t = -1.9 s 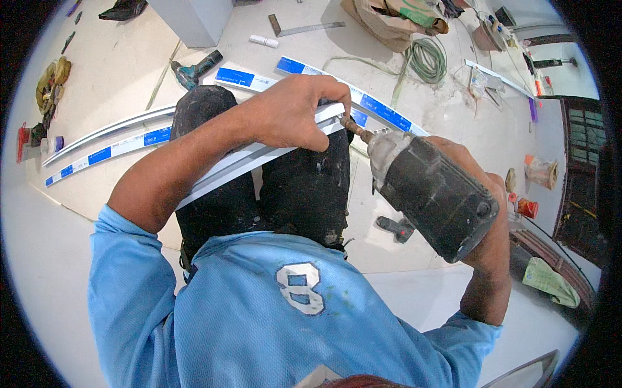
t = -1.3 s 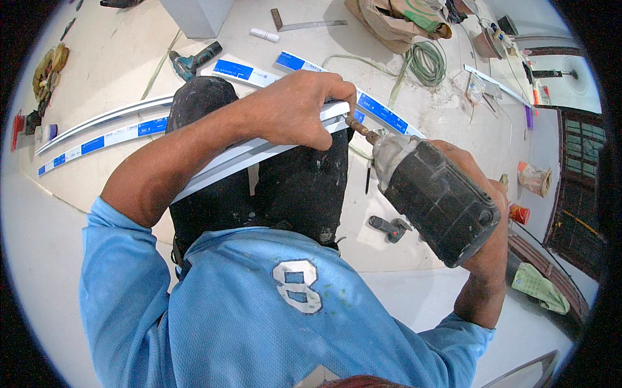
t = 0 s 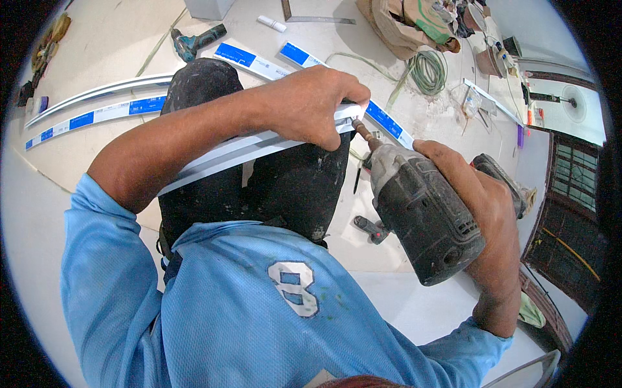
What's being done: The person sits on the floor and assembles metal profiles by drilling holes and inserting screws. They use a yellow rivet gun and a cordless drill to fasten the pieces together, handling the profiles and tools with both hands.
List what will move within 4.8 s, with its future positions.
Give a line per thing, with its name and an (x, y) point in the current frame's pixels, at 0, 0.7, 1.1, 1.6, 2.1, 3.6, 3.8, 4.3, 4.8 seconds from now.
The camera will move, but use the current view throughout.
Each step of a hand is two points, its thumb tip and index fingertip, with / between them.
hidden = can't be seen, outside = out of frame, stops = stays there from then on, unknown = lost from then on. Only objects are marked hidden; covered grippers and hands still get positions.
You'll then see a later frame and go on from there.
black cordless impact driver: (423, 209) (418, 210) (418, 207) (427, 200) (423, 200) (433, 202) (431, 199) (463, 212) (369, 203)
right hand: (420, 201)/(423, 150) (422, 197)/(420, 147) (424, 195)/(421, 144) (427, 187)/(421, 136) (434, 182)/(421, 138) (431, 196)/(422, 104) (429, 204)/(425, 107) (442, 201)/(466, 121) (360, 211)/(391, 186)

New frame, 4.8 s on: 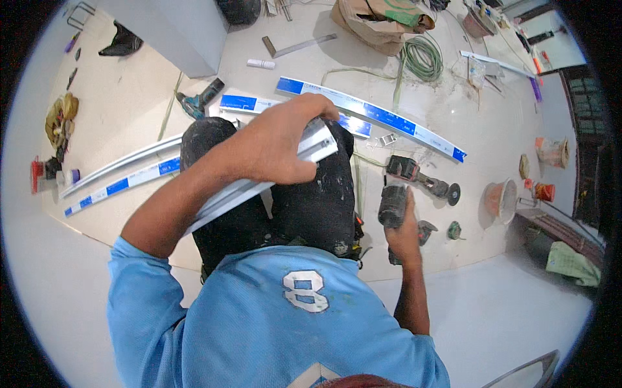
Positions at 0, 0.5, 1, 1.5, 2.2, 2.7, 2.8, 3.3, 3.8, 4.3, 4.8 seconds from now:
black cordless impact driver: (393, 208) (369, 215) (397, 249) (397, 249) (397, 249) (397, 249) (397, 249) (397, 249) (397, 249) (397, 249) hidden
short aluminium profile: (248, 189) (255, 186) (274, 201) (278, 209) (276, 202) (265, 186) (267, 185) (234, 142) (232, 150) (240, 164) (250, 177)
small metal bracket: hidden hidden hidden hidden (347, 194) (321, 190) (321, 187) (343, 155) (353, 135) (343, 147) (344, 162)
left hand: (309, 162)/(330, 121) (304, 181)/(326, 123) (313, 206)/(345, 141) (322, 213)/(348, 155) (311, 217)/(349, 147) (284, 213)/(337, 130) (289, 214)/(333, 136) (318, 179)/(314, 136) (307, 152)/(321, 109) (303, 165)/(326, 118) (306, 181)/(331, 134)
right hand: (389, 218)/(413, 186) (371, 222)/(390, 204) (369, 185)/(377, 142) (357, 195)/(354, 148) (357, 206)/(361, 143) (339, 202)/(338, 177) (346, 191)/(339, 172) (355, 146)/(330, 134) (368, 134)/(356, 124) (346, 154)/(345, 132) (342, 173)/(346, 146)

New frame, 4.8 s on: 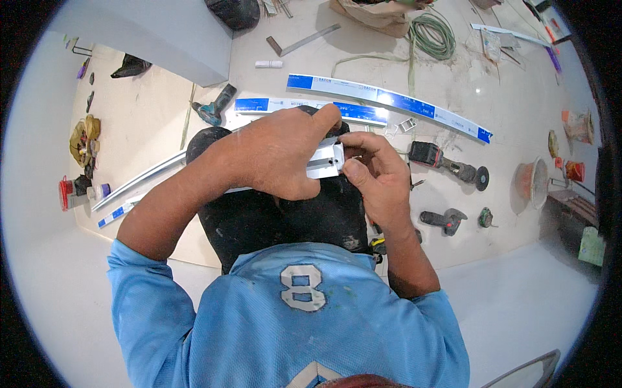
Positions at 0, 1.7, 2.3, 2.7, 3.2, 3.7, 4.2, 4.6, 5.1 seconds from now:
short aluminium profile: (253, 179) (223, 147) (216, 179) (224, 188) (210, 184) (210, 184) (210, 184) hidden hidden
small metal bracket: (341, 155) (313, 105) (308, 98) (286, 98) hidden hidden hidden hidden hidden
left hand: (304, 179)/(326, 128) (266, 121)/(275, 73) (243, 128)/(231, 118) (236, 127)/(215, 125) (196, 158)/(189, 161) (118, 265)/(143, 273) (126, 250)/(143, 254) (111, 259)/(117, 261) (58, 185)/(64, 187)
right hand: (339, 167)/(341, 139) (316, 99)/(312, 69) (306, 97)/(309, 80) (287, 100)/(287, 90) (285, 131)/(286, 128) (356, 94)/(372, 84) (111, 134)/(124, 123) (111, 119)/(119, 110) (65, 118)/(68, 116)

